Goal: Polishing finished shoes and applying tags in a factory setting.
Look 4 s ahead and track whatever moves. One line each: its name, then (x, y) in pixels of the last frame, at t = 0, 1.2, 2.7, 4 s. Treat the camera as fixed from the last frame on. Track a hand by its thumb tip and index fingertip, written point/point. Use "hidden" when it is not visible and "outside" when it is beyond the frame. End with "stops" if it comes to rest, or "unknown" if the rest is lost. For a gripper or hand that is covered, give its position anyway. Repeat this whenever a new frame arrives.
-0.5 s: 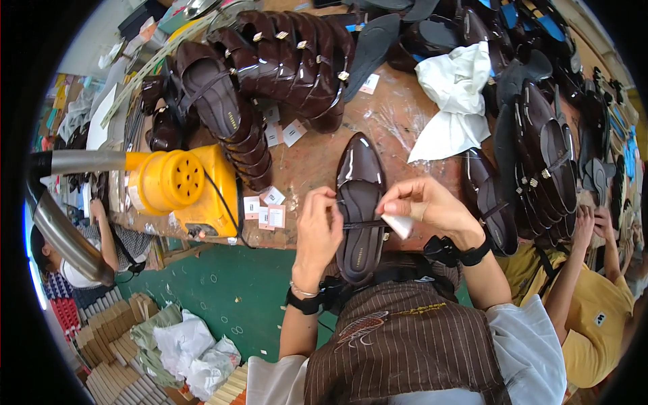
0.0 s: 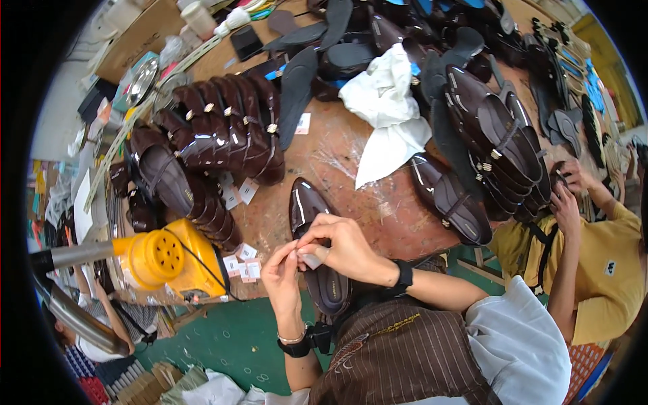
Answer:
glossy brown pointed flat shoe: (318, 243) (289, 231) (167, 182) (167, 182)
small white and pink paper tag: (311, 259) (297, 234) hidden hidden
small white and pink paper tag: (253, 269) hidden (306, 260) hidden
left hand: (295, 252)/(295, 240) (267, 257)/(260, 258) (300, 266)/(291, 256) (307, 253)/(299, 241)
right hand: (305, 250)/(304, 243) (395, 202)/(405, 201) (362, 237)/(360, 229) (340, 230)/(332, 225)

